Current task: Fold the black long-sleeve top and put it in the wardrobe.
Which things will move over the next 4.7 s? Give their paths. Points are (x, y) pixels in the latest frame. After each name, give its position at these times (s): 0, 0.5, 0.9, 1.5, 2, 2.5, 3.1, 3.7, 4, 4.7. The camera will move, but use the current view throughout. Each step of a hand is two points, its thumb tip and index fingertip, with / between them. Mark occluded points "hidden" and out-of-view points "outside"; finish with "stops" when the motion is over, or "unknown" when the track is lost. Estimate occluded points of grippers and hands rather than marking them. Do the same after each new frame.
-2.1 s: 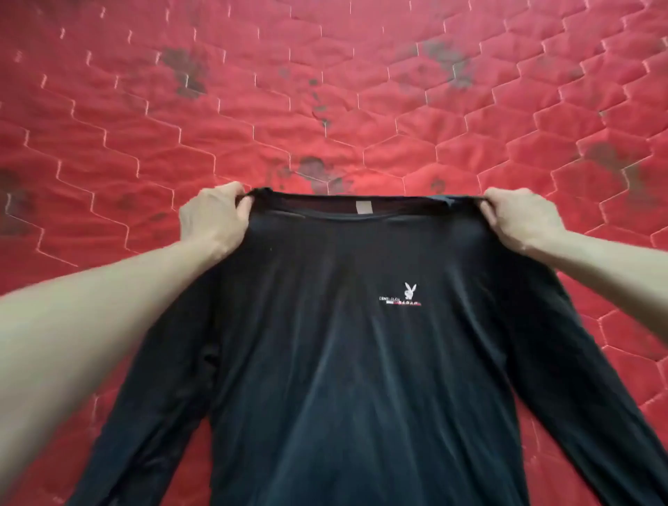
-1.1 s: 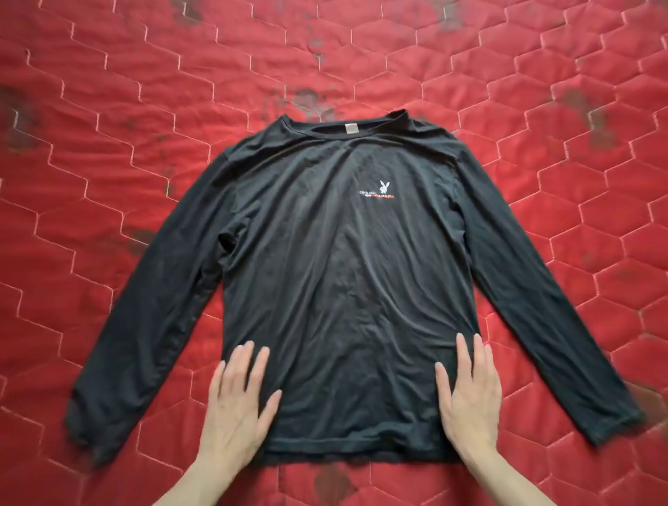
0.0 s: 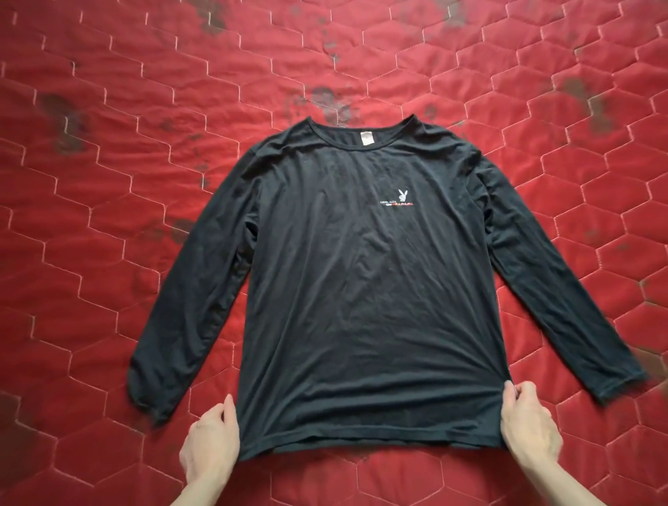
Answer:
black long-sleeve top: (371, 282) (374, 276) (366, 268) (329, 266) (287, 270) (335, 248) (370, 252) (371, 233) (371, 239) (374, 241)
left hand: (227, 396)/(236, 419) (154, 364)/(126, 398) (130, 359)/(128, 363) (40, 352)/(24, 355) (71, 304)/(69, 304) (163, 213)/(165, 209) (270, 195)/(266, 179) (256, 159)/(258, 155) (279, 141)/(270, 141) (339, 176)/(335, 158)
right hand: (511, 388)/(517, 402) (358, 331)/(358, 301) (280, 292)/(278, 261) (225, 249)/(214, 213) (124, 357)/(84, 297) (211, 216)/(203, 221) (445, 180)/(448, 166) (451, 168)/(452, 179) (444, 169)/(454, 178) (487, 201)/(498, 184)

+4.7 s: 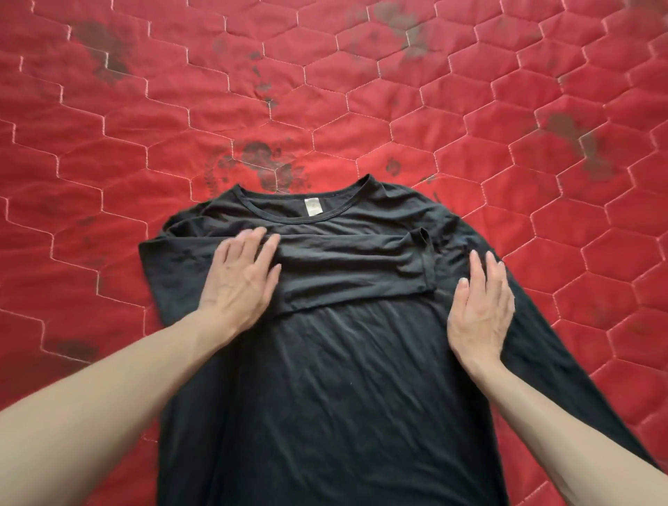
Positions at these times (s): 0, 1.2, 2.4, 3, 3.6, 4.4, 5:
black long-sleeve top: (326, 349) (281, 336) (292, 305) (297, 330) (321, 353) (331, 346) (330, 352)
left hand: (274, 266)/(269, 238) (472, 341)/(466, 309) (559, 285)/(541, 259) (511, 342)/(500, 348) (248, 252)/(257, 270) (158, 283)/(164, 286) (259, 326)/(250, 287)
right hand: (467, 283)/(478, 258) outside outside outside (253, 301)/(250, 269) (429, 250)/(442, 222) (358, 289)/(363, 255)

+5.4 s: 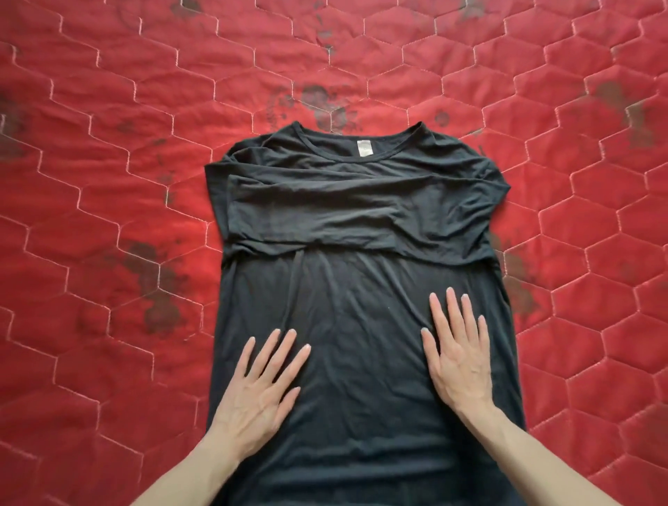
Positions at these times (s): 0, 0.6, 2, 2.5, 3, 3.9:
black long-sleeve top: (360, 303) (360, 303) (363, 294) (363, 260) (360, 254) (363, 251)
left hand: (292, 387)/(300, 345) outside/(313, 456) (188, 454)/(209, 434) (201, 290)/(206, 296) (212, 245)/(210, 265) (244, 355)/(278, 325)
right hand: (431, 333)/(441, 299) (447, 491)/(438, 436) (559, 468)/(546, 463) (521, 284)/(522, 292) (488, 244)/(494, 254) (482, 359)/(450, 325)

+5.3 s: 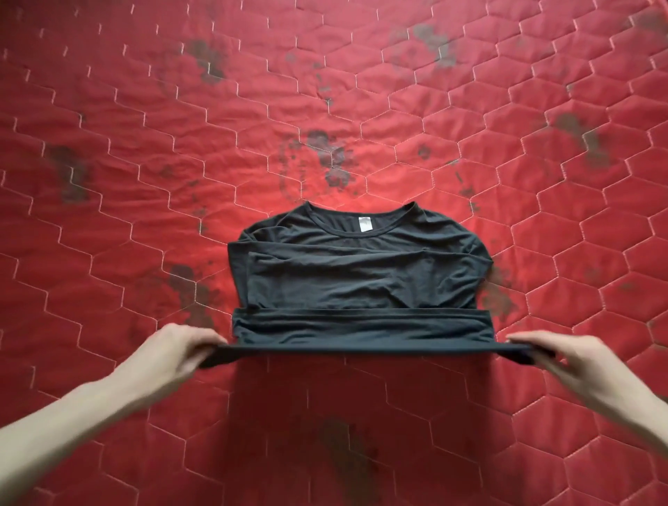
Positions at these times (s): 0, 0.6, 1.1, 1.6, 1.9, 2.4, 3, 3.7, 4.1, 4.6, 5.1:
black long-sleeve top: (363, 287) (365, 261) (361, 253) (360, 251) (360, 251) (360, 251) (350, 251) (297, 253) (290, 252) (294, 253) (302, 259)
left hand: (211, 353)/(229, 351) (227, 228)/(229, 230) (234, 212)/(230, 214) (345, 279)/(336, 247) (306, 261)/(289, 231) (296, 254)/(274, 227) (322, 282)/(314, 259) (237, 236)/(267, 249) (227, 265)/(228, 260) (281, 267)/(262, 240) (269, 251)/(254, 260)
right hand: (535, 361)/(512, 340) (498, 222)/(492, 222) (474, 207)/(482, 208) (350, 266)/(356, 240) (415, 247)/(430, 221) (463, 257)/(488, 239) (439, 246)/(452, 254) (248, 284)/(245, 247) (316, 260)/(324, 236) (316, 270)/(330, 239) (322, 247)/(327, 249)

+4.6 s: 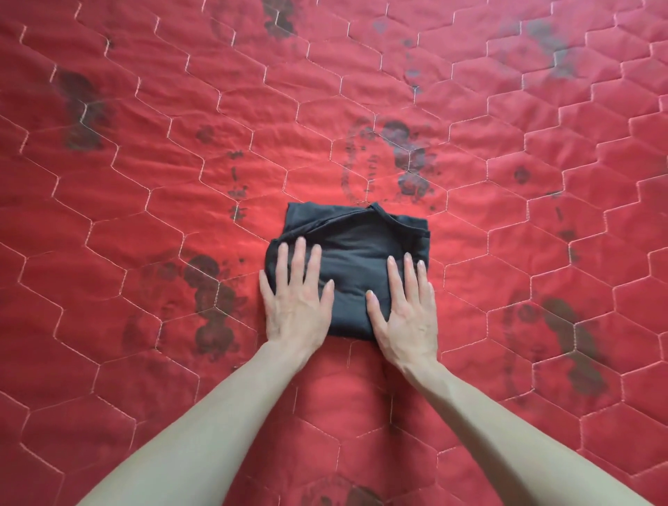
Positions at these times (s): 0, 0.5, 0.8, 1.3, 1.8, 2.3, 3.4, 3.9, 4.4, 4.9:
black long-sleeve top: (350, 269) (357, 279) (363, 295) hidden hidden hidden hidden hidden hidden hidden
left hand: (330, 283)/(312, 244) (318, 260)/(296, 266) (316, 276)/(310, 272) unknown
right hand: (371, 295)/(395, 260) (388, 270)/(389, 271) (409, 276)/(403, 276) unknown

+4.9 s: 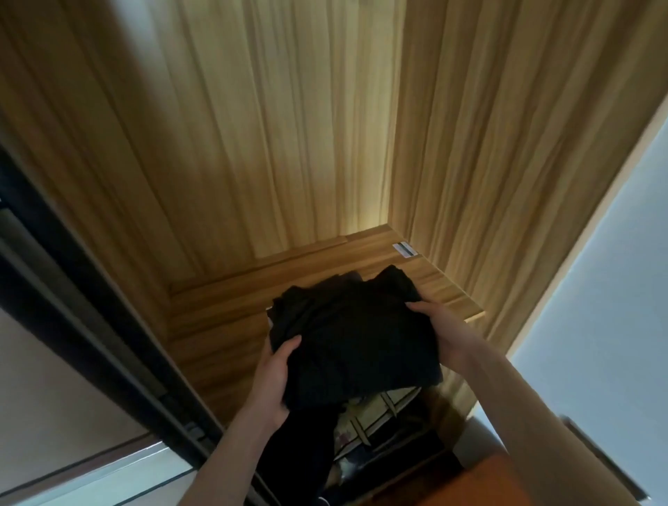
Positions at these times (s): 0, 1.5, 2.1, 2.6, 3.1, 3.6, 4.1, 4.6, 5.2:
black long-sleeve top: (355, 336) (332, 319) (323, 335) stops
sliding wardrobe door: (68, 407) (68, 407) (68, 407) (68, 407) (68, 407) (68, 407) (68, 407) outside outside
left hand: (304, 335)/(294, 321) (300, 323)/(292, 313) (316, 339)/(302, 322) (283, 377)/(272, 346) (194, 502)/(189, 445) outside outside outside outside
right hand: (407, 306)/(403, 290) (362, 296)/(360, 285) (347, 322)/(348, 298) (327, 358)/(343, 325) (236, 502)/(280, 422) outside outside outside outside

